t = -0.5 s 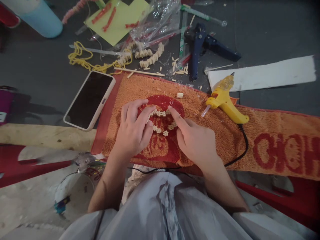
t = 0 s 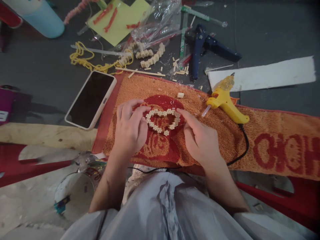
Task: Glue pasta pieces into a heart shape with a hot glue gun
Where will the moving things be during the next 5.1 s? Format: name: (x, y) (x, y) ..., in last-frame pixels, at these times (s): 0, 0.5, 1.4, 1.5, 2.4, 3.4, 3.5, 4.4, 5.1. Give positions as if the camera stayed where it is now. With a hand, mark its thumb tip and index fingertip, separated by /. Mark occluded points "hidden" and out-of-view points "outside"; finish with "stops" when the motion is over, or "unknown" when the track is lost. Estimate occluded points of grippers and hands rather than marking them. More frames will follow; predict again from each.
left hand: (142, 118)/(152, 111) (142, 118)/(152, 111) (133, 118)/(144, 118) (133, 118)/(145, 118) (133, 118)/(145, 119) (132, 119)/(144, 124) (133, 119)/(144, 123) (139, 119)/(150, 127) (142, 123)/(153, 129)
right hand: (188, 127)/(178, 110) (188, 127)/(177, 111) (190, 127)/(180, 117) (190, 127)/(180, 117) (190, 128)/(180, 119) (191, 127)/(181, 122) (191, 128)/(181, 122) (189, 131)/(177, 127) (188, 133)/(174, 129)

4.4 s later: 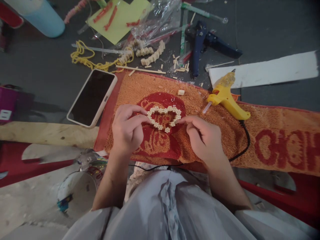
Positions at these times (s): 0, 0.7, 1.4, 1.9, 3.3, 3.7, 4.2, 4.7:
left hand: (140, 116)/(151, 124) (143, 119)/(154, 126) (144, 123)/(156, 128) (146, 124)/(158, 129) (147, 124)/(158, 128) (145, 124)/(157, 129) (148, 128)/(159, 132) (147, 128)/(157, 132)
right hand: (190, 128)/(177, 124) (188, 129)/(175, 126) (186, 130)/(173, 127) (168, 132)/(165, 129) (170, 130)/(166, 123) (171, 131)/(165, 127) (173, 142)/(173, 128) (181, 92)/(182, 89)

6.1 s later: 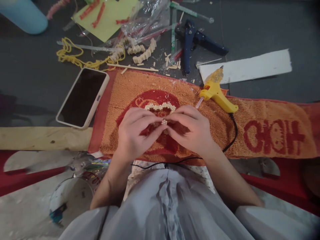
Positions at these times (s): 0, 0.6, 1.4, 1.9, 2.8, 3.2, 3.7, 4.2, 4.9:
small flower-shaped pasta piece: (166, 132) (166, 132) (166, 131) (164, 126) (163, 122) stops
small flower-shaped pasta piece: (165, 122) (178, 123) (173, 131) hidden hidden (173, 131) (173, 131) (173, 131) hidden
left hand: (164, 125)/(163, 122) (133, 110)/(133, 112) (134, 131)/(146, 130) (156, 134)/(161, 128) (157, 128)/(164, 122) (161, 127)/(165, 122) (162, 125)/(166, 121) (162, 124)/(165, 121) (159, 125)/(165, 121)
right hand: (166, 125)/(163, 122) (180, 126)/(179, 125) (167, 132)/(168, 132) (166, 126)/(163, 123) (167, 122)/(166, 124) (172, 120)/(166, 118) (173, 120)/(168, 120) (170, 120)/(165, 121) (165, 124)/(165, 121)

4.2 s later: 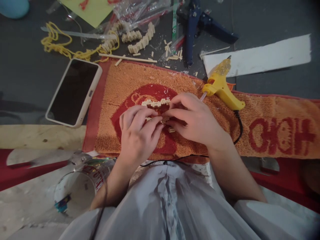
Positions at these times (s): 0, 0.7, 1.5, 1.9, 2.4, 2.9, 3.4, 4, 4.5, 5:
left hand: (160, 123)/(163, 119) (157, 124)/(164, 119) (131, 121)/(138, 105) (125, 116)/(137, 106) (127, 117)/(137, 109) (132, 118)/(139, 112) (136, 122)/(143, 115) (161, 138)/(164, 129) (158, 137)/(163, 121) (161, 132)/(164, 120)
right hand: (169, 118)/(163, 119) (162, 122)/(164, 120) (163, 121)/(163, 118) (164, 121)/(163, 120) (164, 121)/(163, 119) (164, 121)/(163, 120) (164, 121)/(163, 119) (164, 121)/(163, 119) (166, 120)/(163, 118) (175, 118)/(169, 116)

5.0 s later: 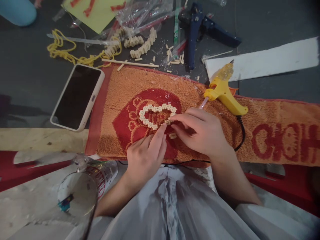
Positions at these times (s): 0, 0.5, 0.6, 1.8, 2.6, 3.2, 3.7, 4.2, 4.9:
left hand: (163, 137)/(165, 125) (163, 130)/(161, 120) (164, 130)/(162, 123) (164, 130)/(163, 124) stops
right hand: (176, 123)/(170, 121) (174, 123)/(168, 120) (174, 123)/(168, 120) (175, 124)/(167, 122) (172, 124)/(173, 108) stops

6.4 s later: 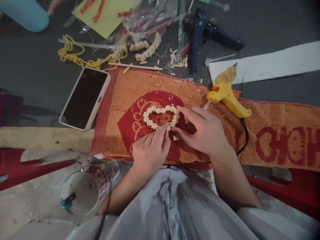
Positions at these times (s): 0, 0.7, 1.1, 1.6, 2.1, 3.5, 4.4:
left hand: (166, 132)/(168, 126) (166, 133)/(167, 126) (166, 133)/(167, 126) (166, 133)/(167, 126) (164, 133)/(167, 126) (163, 133)/(166, 124) (153, 135)/(158, 129)
right hand: (173, 126)/(175, 110) (170, 130)/(176, 109) (169, 131)/(176, 109) (170, 128)/(175, 109) (168, 130)/(176, 108) stops

